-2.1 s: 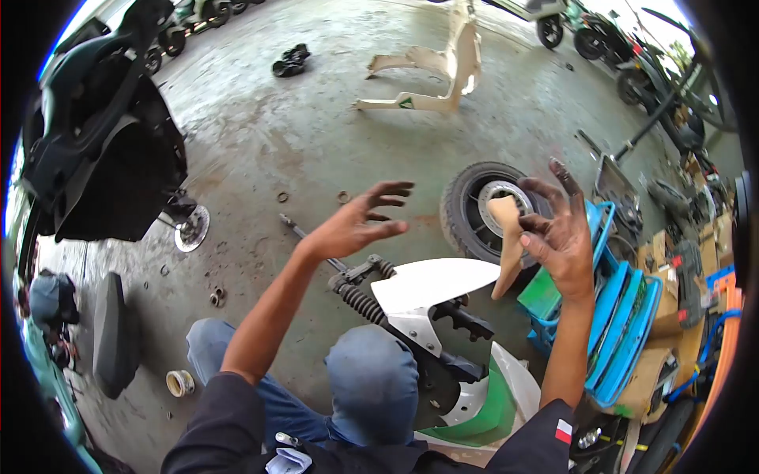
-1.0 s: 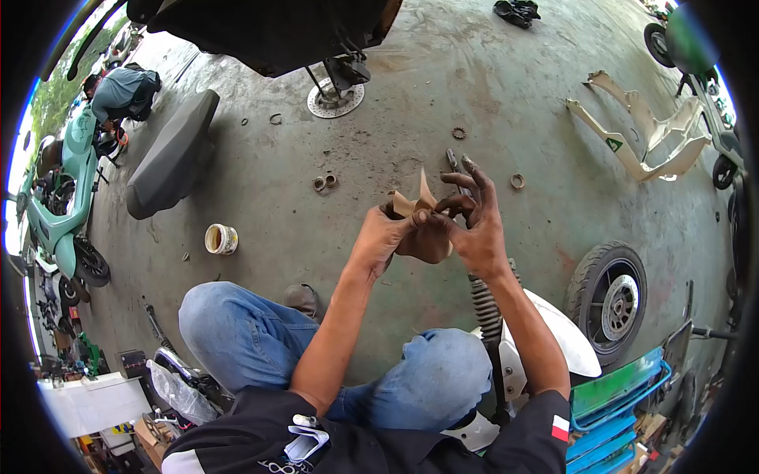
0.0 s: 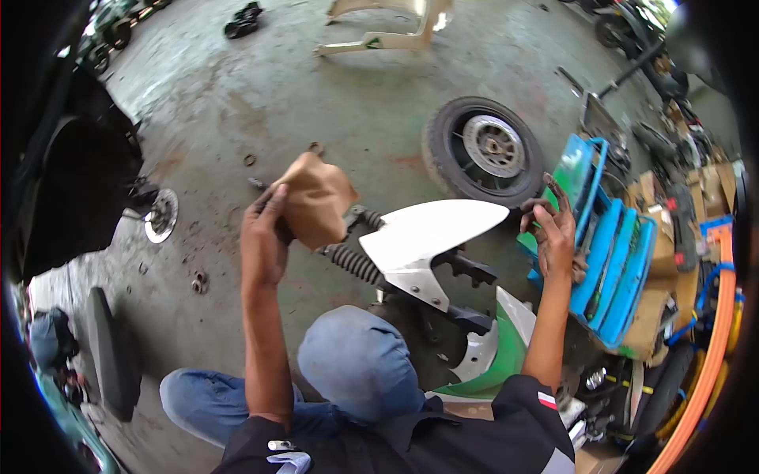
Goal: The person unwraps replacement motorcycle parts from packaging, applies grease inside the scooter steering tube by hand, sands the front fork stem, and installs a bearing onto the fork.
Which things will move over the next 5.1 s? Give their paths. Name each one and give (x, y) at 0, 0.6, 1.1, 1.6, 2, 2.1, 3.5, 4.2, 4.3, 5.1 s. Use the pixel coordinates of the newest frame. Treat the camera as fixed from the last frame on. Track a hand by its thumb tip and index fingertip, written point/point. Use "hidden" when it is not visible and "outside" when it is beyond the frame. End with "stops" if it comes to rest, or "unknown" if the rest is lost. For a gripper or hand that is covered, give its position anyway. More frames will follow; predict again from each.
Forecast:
brown sandpaper sheet: (315, 199) (232, 256) (261, 249) (244, 283) (245, 285) (241, 282) (114, 332) (358, 190) (533, 212) (579, 260)
left hand: (279, 188)/(296, 180) (193, 269)/(197, 257) (243, 268)/(235, 258) (224, 316)/(217, 303) (224, 320)/(221, 311) (216, 319)/(211, 310) (106, 353)/(100, 336) (154, 297)/(157, 291) (173, 289)/(174, 284) (232, 261)/(235, 240)
right hand: (537, 208)/(546, 180) (221, 253)/(216, 287) (224, 246)/(231, 262) (213, 308)/(221, 310) (209, 308)/(219, 308) (207, 302)/(217, 301) (100, 350)/(100, 346) (344, 223)/(361, 204) (550, 220)/(560, 216) (584, 268)/(586, 263)

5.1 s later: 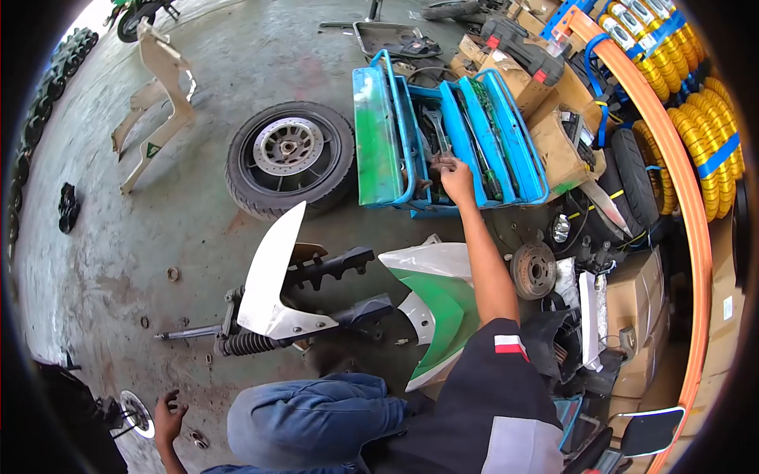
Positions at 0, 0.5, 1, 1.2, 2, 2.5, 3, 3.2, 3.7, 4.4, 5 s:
large silver combination wrench: hidden (423, 133) (423, 133) (422, 137) (342, 106) (97, 337) (263, 463) (280, 468) (280, 472) outside outside
front fork with white fender: (255, 326) (255, 326) (255, 326) (255, 326) (255, 326) (255, 326) (255, 326) (248, 325) (258, 322) outside hidden
left hand: (186, 411)/(175, 394) (168, 384)/(164, 372) (167, 390)/(166, 379) (176, 404)/(170, 393) (204, 264)/(190, 235) (105, 371)/(104, 344) (247, 473)/(258, 464) outside/(266, 470) outside (237, 451)/(233, 435) outside
right hand: (445, 169)/(444, 162) (438, 136)/(440, 130) (424, 152)/(428, 149) (424, 152)/(426, 152) (321, 106)/(326, 118) (111, 350)/(127, 345) (170, 369)/(166, 346) (208, 344)/(215, 316) (235, 358)/(240, 339) outside/(216, 470) outside

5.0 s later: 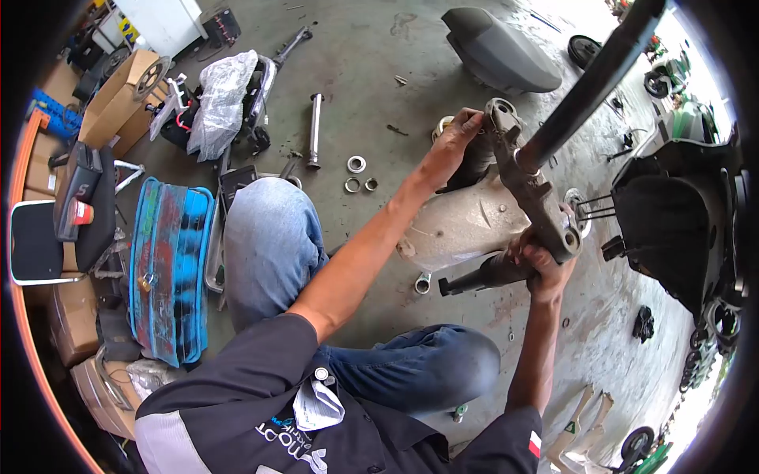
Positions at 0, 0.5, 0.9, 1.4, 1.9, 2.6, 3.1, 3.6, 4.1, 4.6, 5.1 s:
front fork with white fender: (504, 207) (472, 202) (473, 215) (479, 197) (475, 194) (486, 186) (483, 206) (480, 195) (456, 161) (417, 139) (435, 145)
shiny silver bearing ring: (356, 165) (356, 165) (356, 165) (356, 165) (359, 121) (447, 167) (418, 121) (397, 138) (382, 151) stops
left hand: (473, 113)/(486, 122) (486, 133)/(490, 134) (409, 131)/(405, 122) (349, 175)/(356, 154) (357, 117)/(359, 124) (411, 150)/(421, 85) (418, 122)/(414, 98) (412, 137)/(395, 114) (498, 119)/(495, 139) (482, 119)/(486, 134) (494, 125)/(496, 140)
right hand: (528, 245)/(537, 211) (484, 238)/(502, 217) (481, 258)/(499, 234) (483, 264)/(506, 233) (475, 267)/(502, 237) (474, 259)/(495, 227) (478, 281)/(500, 246) (475, 269)/(496, 231) (571, 202)/(567, 214) (471, 149)/(460, 130) (458, 150)/(456, 136)

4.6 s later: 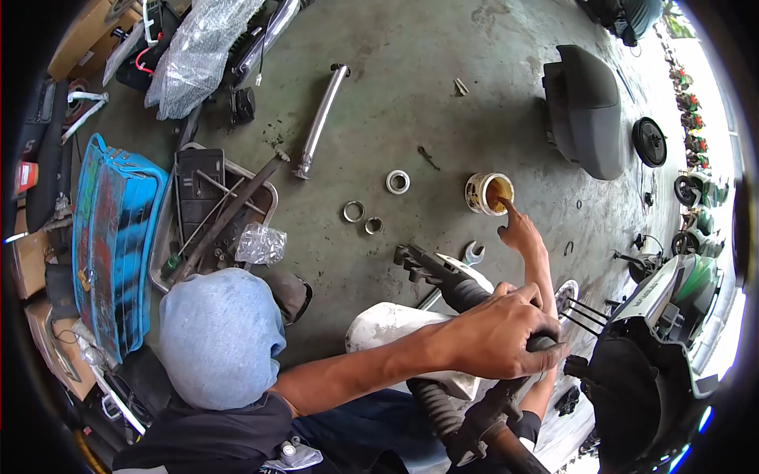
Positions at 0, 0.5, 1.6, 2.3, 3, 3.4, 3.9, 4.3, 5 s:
front fork with white fender: (468, 361) (480, 369) (506, 385) (505, 382) (506, 384) (505, 389) (501, 389) (503, 389) (514, 389)
left hand: (560, 355)/(549, 341) (566, 358)/(552, 339) (581, 344)/(562, 325) (584, 347)/(561, 328) (583, 346)/(558, 328) (581, 347)/(560, 328) (580, 350)/(558, 334) stops
right hand: (505, 230)/(504, 197) (490, 223)/(495, 198) outside (526, 441)/(582, 441) (504, 453)/(549, 459) outside outside/(593, 442) outside/(574, 466) outside

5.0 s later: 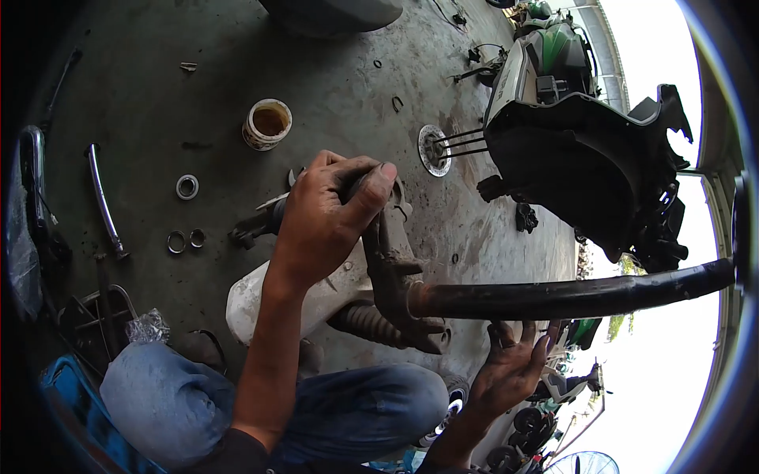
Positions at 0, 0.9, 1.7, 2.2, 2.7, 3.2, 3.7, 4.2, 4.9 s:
front fork with white fender: (365, 275) (376, 268) (379, 261) (382, 263) (387, 266) (392, 266) stops
left hand: (395, 172)/(379, 179) (407, 166)/(390, 176) (414, 161)/(388, 164) (415, 161)/(389, 162) (412, 159)/(388, 167) (411, 155)/(389, 177) (413, 157)/(393, 175) (412, 156)/(391, 174) (406, 150)/(409, 177)
right hand: (549, 346)/(553, 310) (461, 380)/(508, 349) (427, 326)/(442, 276) (427, 337)/(453, 282) (445, 347)/(475, 289) (445, 351)/(443, 284) (425, 343)/(443, 270) (441, 334)/(448, 276) (360, 317)/(444, 284)

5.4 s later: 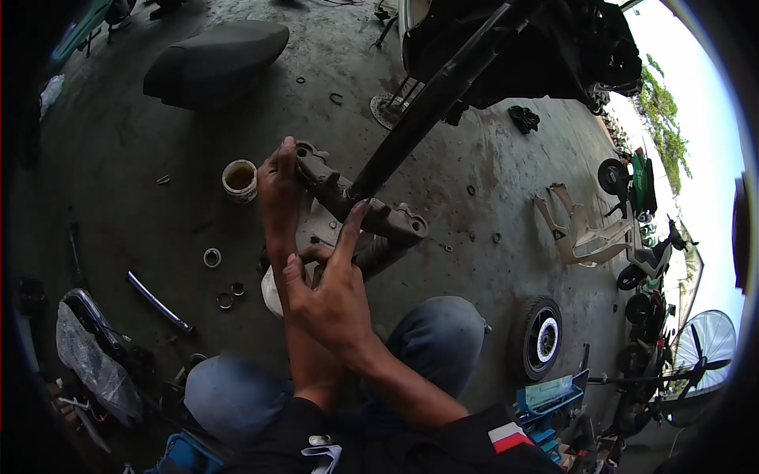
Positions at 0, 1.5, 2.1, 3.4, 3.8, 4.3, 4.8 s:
front fork with white fender: (342, 211) (326, 224) (319, 223) (317, 225) (318, 225) (307, 228) (288, 233)
left hand: (288, 139)/(309, 150) (290, 143)/(303, 151) (285, 146)/(296, 152) (284, 147)/(294, 151) (288, 145)/(296, 152) (279, 151)/(292, 154) (261, 155)/(273, 155)
right hand: (293, 264)/(368, 209) (383, 241)/(354, 178) (413, 221)/(414, 175) (368, 233)/(348, 180) (389, 251)/(356, 188) (348, 292)/(317, 243) (205, 273)/(189, 235)

